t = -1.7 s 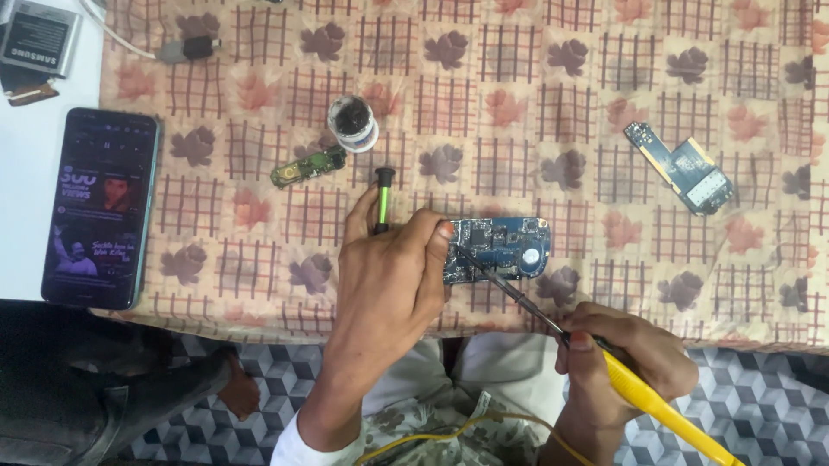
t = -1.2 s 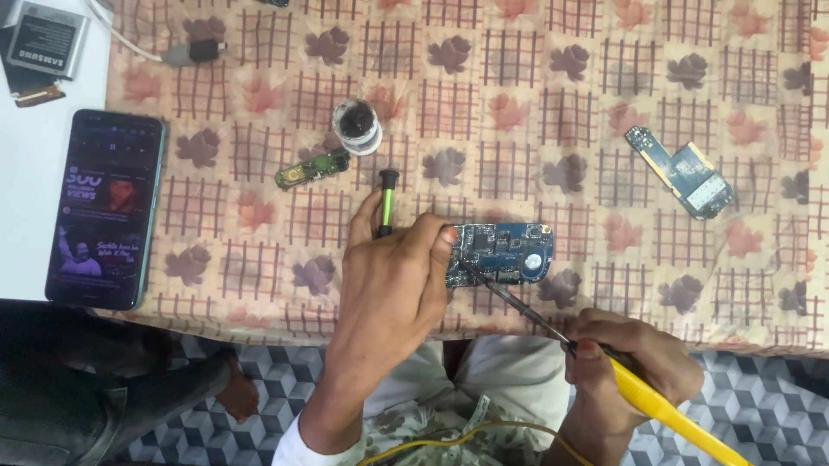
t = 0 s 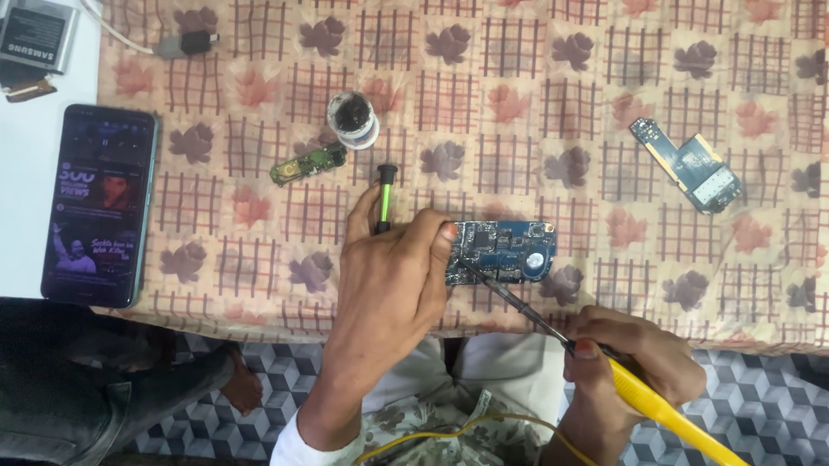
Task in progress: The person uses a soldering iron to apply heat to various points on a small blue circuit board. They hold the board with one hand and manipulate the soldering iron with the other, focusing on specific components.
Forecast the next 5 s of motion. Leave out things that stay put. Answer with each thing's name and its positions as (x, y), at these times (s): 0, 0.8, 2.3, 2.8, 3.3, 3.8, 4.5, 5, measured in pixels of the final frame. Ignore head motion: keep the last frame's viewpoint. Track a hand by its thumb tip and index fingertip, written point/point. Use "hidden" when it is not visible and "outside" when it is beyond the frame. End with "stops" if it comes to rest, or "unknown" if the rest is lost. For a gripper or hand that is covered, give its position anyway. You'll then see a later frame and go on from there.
yellow soldering iron: (619, 377) (617, 379) (610, 384) (616, 385) (611, 383) (600, 386) (609, 387) (628, 384)
right hand: (579, 337)/(579, 336) (575, 337)/(576, 330) (567, 341)/(572, 337) (580, 333)/(583, 337) (575, 335)/(573, 337) (558, 342)/(567, 336) (570, 350)/(578, 341) (587, 345)/(591, 336)

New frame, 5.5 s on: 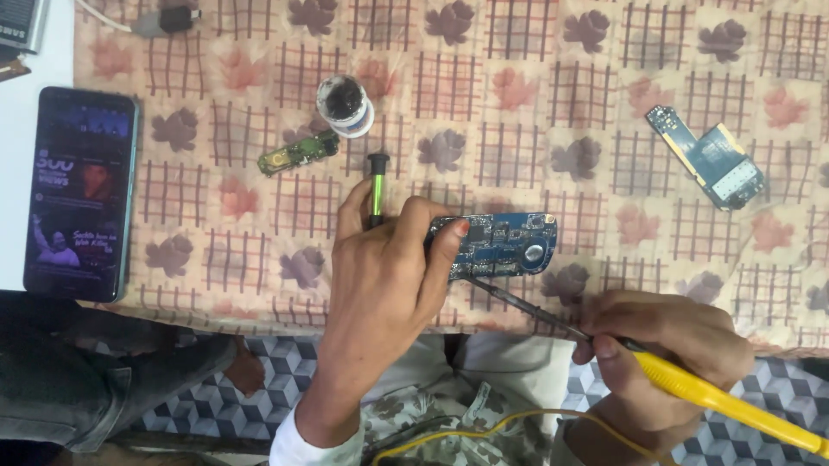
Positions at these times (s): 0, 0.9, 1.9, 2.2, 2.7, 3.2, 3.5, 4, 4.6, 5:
yellow soldering iron: (652, 366) (663, 370) (651, 380) (670, 386) (647, 380) (648, 379) (663, 368) (667, 371) (654, 376) (655, 377)
right hand: (603, 335)/(601, 320) (606, 337)/(607, 327) (606, 339)/(608, 331) (614, 346)/(616, 335) (600, 332)/(604, 331) (596, 340)/(598, 341) (604, 328)/(605, 320) (611, 328)/(613, 320) stops

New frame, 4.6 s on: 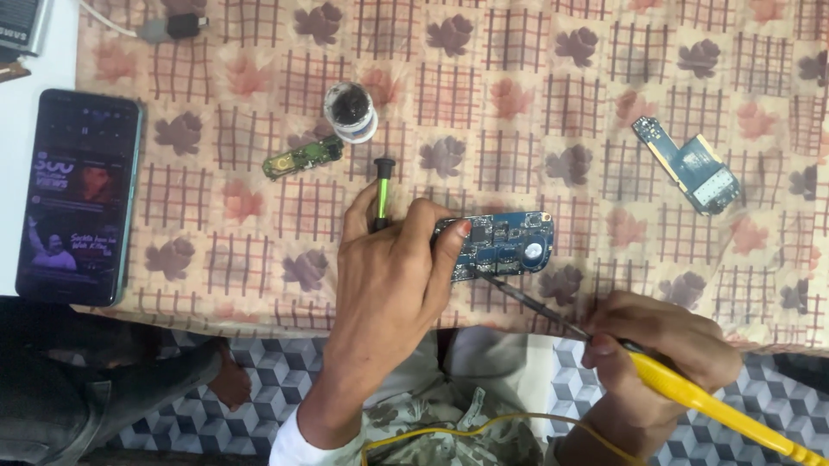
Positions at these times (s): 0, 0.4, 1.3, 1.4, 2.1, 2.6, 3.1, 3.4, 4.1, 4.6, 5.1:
blue circuit board with round silver disc: (494, 245) (493, 246) (490, 238) (482, 224) (478, 210) (463, 196) (483, 203) (469, 182) (432, 159) (429, 228) (423, 206)
yellow soldering iron: (648, 370) (649, 371) (647, 368) (641, 370) (705, 352) (707, 323) (692, 323) (707, 327) (682, 324) (660, 319) (678, 307)
left hand: (460, 223)/(448, 226) (460, 224)/(448, 230) (453, 222)/(443, 225) (443, 215)/(435, 217) (449, 265)/(453, 182) (427, 227)/(427, 206) (426, 234)/(441, 210) (419, 219)/(418, 196) (424, 201)/(397, 188) (446, 224)/(447, 179) (424, 197)/(413, 165)
right hand: (598, 331)/(600, 322) (604, 333)/(605, 322) (597, 335)/(601, 324) (599, 333)/(601, 322) (659, 317)/(633, 286) (663, 285)/(642, 269) (651, 283)/(634, 271) (671, 283)/(652, 266) (703, 311)/(654, 286) (628, 314)/(631, 294) (656, 305)/(646, 288)

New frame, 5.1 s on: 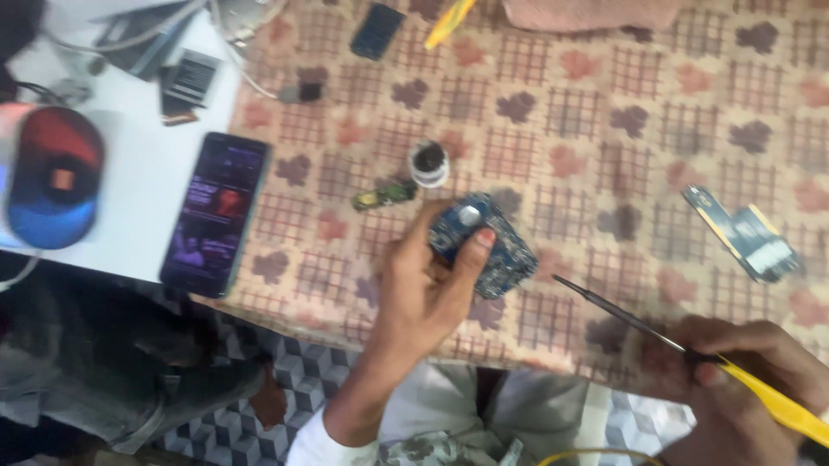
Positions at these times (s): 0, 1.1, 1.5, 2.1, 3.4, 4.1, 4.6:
blue circuit board with round silver disc: (484, 245) (503, 273) (507, 275) stops
yellow soldering iron: (741, 377) (741, 391) (743, 388) (726, 393) (728, 386) (743, 389) (742, 381)
left hand: (487, 237)/(479, 211) (505, 257)/(485, 229) (501, 255)/(493, 230) (505, 253)/(496, 230) (502, 259)/(493, 235) stops
right hand: (716, 372)/(705, 355) (700, 373)/(699, 375) (697, 365)/(699, 368) (681, 375)/(682, 365) (690, 362)/(684, 358) (691, 367)/(683, 357) (692, 357)/(681, 352)

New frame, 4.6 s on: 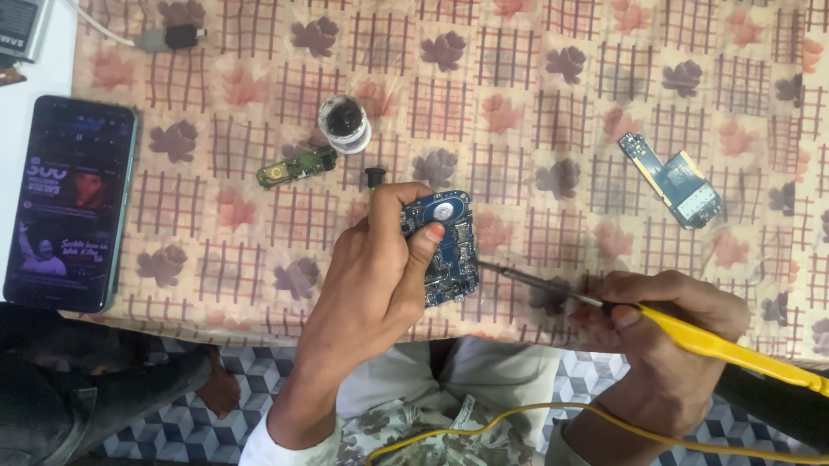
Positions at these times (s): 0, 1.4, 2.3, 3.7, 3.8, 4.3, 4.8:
blue circuit board with round silver disc: (443, 247) (434, 240) (459, 216) (452, 224) (452, 221) (457, 225) (446, 161)
left hand: (435, 225)/(422, 199) (424, 229)/(405, 207) (444, 222)/(433, 170) (437, 223)/(440, 189) (432, 220)/(446, 185) (441, 229)/(438, 205) (415, 208)/(426, 185)
right hand: (622, 303)/(612, 298) (650, 310)/(632, 295) (632, 313)/(632, 309) (631, 307)/(624, 301) (631, 306)/(623, 302) (644, 294)/(633, 292) (638, 297)/(628, 296)

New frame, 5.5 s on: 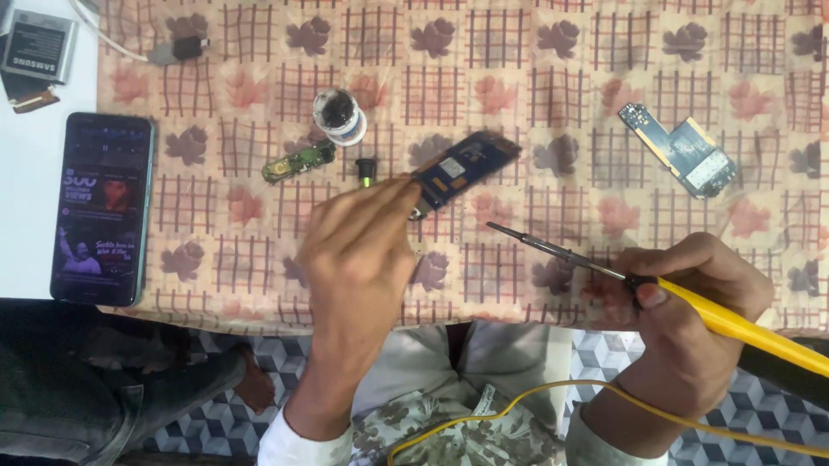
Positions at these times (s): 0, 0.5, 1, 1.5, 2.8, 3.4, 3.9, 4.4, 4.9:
blue circuit board with round silver disc: (456, 173) (392, 131) (380, 152) (376, 142) (439, 160) (456, 178) stops
yellow soldering iron: (684, 296) (734, 274) (716, 251) (729, 257) (652, 277) (611, 273) (603, 277) (611, 272) (614, 271)
left hand: (395, 213)/(409, 182) (362, 199)/(345, 204) (341, 199)/(336, 198) (339, 199)/(333, 201) (410, 201)/(376, 145) (413, 182)/(413, 158) (415, 183)/(418, 159) (416, 187)/(422, 169) (417, 189)/(421, 170)
right hand: (655, 278)/(644, 274) (771, 261)/(714, 258) (713, 245)/(703, 227) (711, 245)/(699, 235) (614, 252)/(600, 255) (580, 267)/(570, 244) (564, 269)/(568, 247) (576, 259)/(578, 241) (576, 256)/(574, 239)

